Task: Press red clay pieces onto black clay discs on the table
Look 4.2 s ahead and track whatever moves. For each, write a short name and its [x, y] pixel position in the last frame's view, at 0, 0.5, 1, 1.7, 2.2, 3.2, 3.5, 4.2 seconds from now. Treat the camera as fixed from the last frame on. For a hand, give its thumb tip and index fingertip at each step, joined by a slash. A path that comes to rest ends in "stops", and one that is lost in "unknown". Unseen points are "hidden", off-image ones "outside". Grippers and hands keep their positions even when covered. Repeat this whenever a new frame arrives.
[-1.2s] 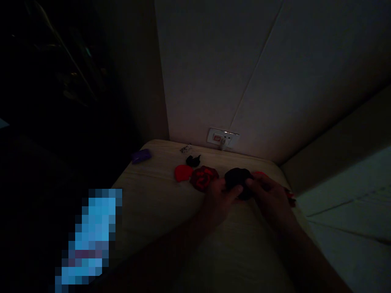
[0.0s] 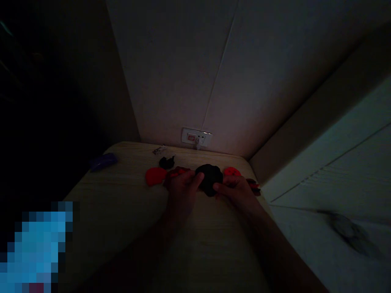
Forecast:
large black clay disc: [209, 178] [217, 197] [218, 201] [216, 202] [218, 200] [218, 191] [218, 194] [216, 194]
left hand: [205, 173]/[205, 176] [214, 182]/[214, 182] [213, 182]/[214, 186] [213, 183]/[215, 186] [215, 183]/[218, 183] [216, 187]/[216, 189] [215, 186]/[216, 187] [213, 184]/[213, 185]
right hand: [213, 185]/[214, 187] [214, 183]/[216, 183] [214, 182]/[214, 182] stops

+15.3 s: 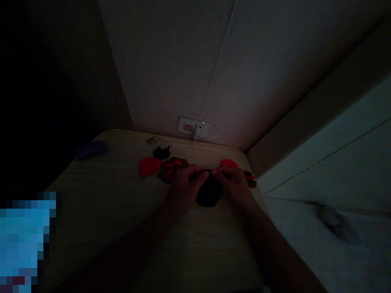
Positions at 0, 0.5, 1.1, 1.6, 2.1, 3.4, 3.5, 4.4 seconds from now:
large black clay disc: [209, 190] [206, 184] [206, 185] [208, 190] [208, 189] [207, 184] [205, 183] [208, 186]

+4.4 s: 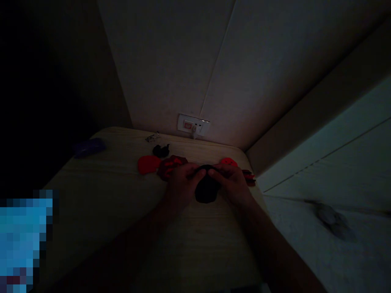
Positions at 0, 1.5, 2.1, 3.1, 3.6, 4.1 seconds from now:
large black clay disc: [207, 185] [210, 186] [208, 183] [209, 184] [202, 177] [209, 177]
left hand: [207, 170]/[205, 172] [212, 175]/[209, 173] [209, 172]/[207, 173] [208, 170]/[206, 173] [202, 164]/[201, 168] [208, 171]/[205, 178]

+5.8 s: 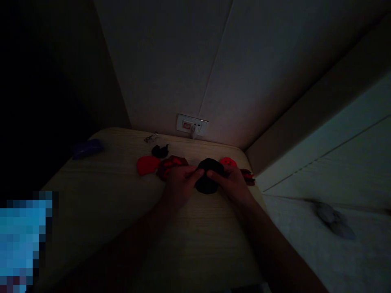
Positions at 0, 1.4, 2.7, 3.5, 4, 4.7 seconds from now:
left hand: [206, 170]/[205, 177] [207, 171]/[204, 174] [206, 167]/[204, 172] [207, 169]/[205, 172] [203, 167]/[202, 170] [208, 167]/[207, 168]
right hand: [208, 172]/[208, 172] [212, 167]/[211, 178] [207, 175]/[207, 176] [208, 172]/[207, 173] [208, 172]/[207, 175] [214, 166]/[213, 174]

